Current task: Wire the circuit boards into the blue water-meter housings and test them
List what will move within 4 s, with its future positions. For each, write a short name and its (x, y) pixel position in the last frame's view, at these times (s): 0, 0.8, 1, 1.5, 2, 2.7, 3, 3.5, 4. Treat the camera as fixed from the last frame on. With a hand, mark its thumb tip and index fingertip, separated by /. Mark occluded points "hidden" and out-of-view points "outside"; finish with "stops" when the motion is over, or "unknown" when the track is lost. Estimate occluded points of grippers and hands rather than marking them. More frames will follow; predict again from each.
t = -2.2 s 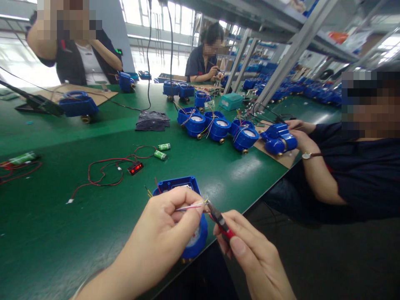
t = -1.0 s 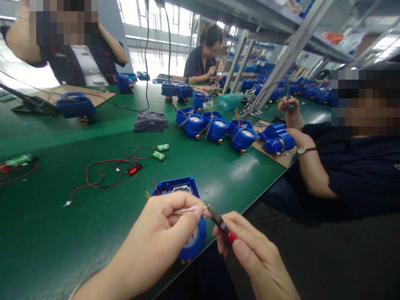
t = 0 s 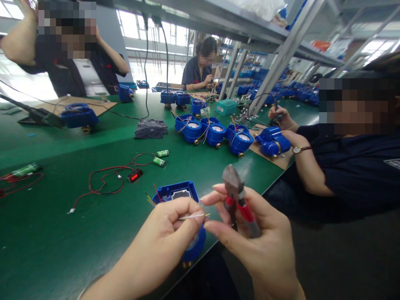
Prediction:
red-handled cutting pliers: (238, 198) (239, 196) (240, 194) (229, 218) (231, 227) (230, 229) (230, 227) (234, 226) (230, 228)
left hand: (207, 211)/(201, 233) (200, 201)/(207, 231) (209, 214)/(211, 230) (207, 212)/(215, 219) (206, 216)/(214, 220) (206, 216)/(212, 222) (206, 216)/(213, 221) (208, 215)/(211, 214) (209, 215)/(207, 226)
right hand: (204, 220)/(215, 189) (210, 208)/(216, 192) (211, 208)/(215, 191) (236, 229)/(218, 210) (240, 240)/(218, 227) (237, 241)/(216, 218) (234, 239)/(215, 230) (239, 236)/(221, 233) (238, 238)/(216, 215)

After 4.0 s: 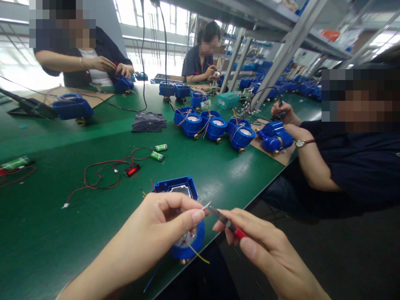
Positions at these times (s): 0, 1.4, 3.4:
red-handled cutting pliers: (231, 227) (228, 226) (218, 192)
right hand: (239, 237)/(216, 213) (235, 237)/(211, 215) (217, 198)/(217, 183)

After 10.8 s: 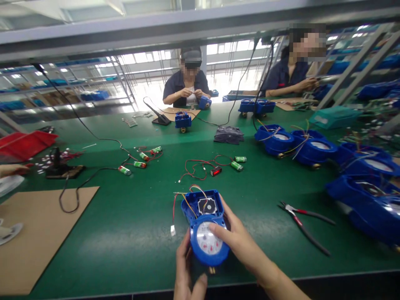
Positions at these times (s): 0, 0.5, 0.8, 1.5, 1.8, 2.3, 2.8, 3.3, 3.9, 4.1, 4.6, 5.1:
green circuit board with LCD: (181, 193) (180, 186) (185, 181) (199, 196) (200, 199) (200, 202) (201, 199) (201, 200) stops
left hand: (201, 262)/(187, 234) (166, 185)/(179, 183) (176, 185)/(176, 176) (170, 195)/(171, 183) (192, 201)/(194, 188) (193, 203)/(191, 190) (202, 201)/(193, 189) (201, 200)/(195, 190) (201, 203)/(191, 179) (203, 203)/(191, 178) (196, 197)/(190, 179) (188, 178)/(189, 181)
right hand: (209, 221)/(216, 193) (208, 222)/(213, 193) (211, 220)/(218, 192) (206, 198)/(198, 186) (208, 201)/(201, 186) (213, 209)/(211, 203) (216, 210)/(212, 201) (237, 232)/(238, 227) (239, 187)/(230, 181) (210, 176)/(206, 180) (197, 176)/(197, 182) (198, 177)/(199, 185)

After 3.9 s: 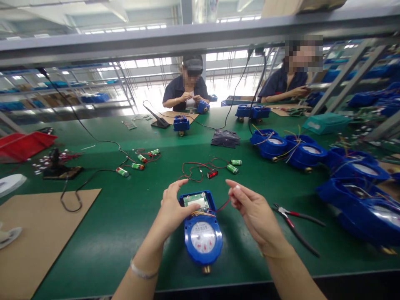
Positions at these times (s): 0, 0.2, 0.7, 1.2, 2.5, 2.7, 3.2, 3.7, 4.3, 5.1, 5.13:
left hand: (196, 204)/(187, 181) (198, 204)/(187, 180) (191, 198)/(186, 181) (185, 180)/(185, 183) (193, 175)/(189, 175) (194, 175)/(189, 176) (196, 175)/(191, 177) (177, 193)/(183, 195) (181, 202)/(184, 204) stops
right hand: (232, 188)/(224, 183) (205, 178)/(201, 182) (193, 177)/(193, 184) (193, 179)/(195, 187) (191, 182)/(197, 190) (191, 182)/(197, 190) (192, 181)/(196, 190) (207, 182)/(203, 196) (208, 190)/(217, 210) (206, 192)/(213, 209) (206, 192)/(212, 209)

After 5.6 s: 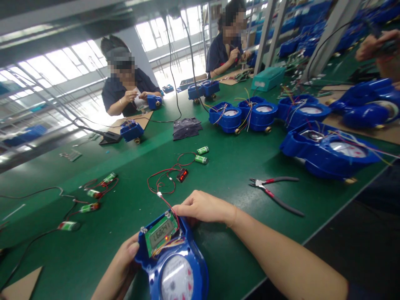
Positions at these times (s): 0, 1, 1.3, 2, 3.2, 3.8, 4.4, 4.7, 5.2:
left hand: (141, 239)/(156, 231) (142, 238)/(157, 228) (141, 239)/(158, 231) (141, 239)/(158, 228) (142, 239)/(159, 228) (142, 240)/(160, 227) (142, 239)/(159, 225) (142, 239)/(157, 223) (143, 238)/(157, 222)

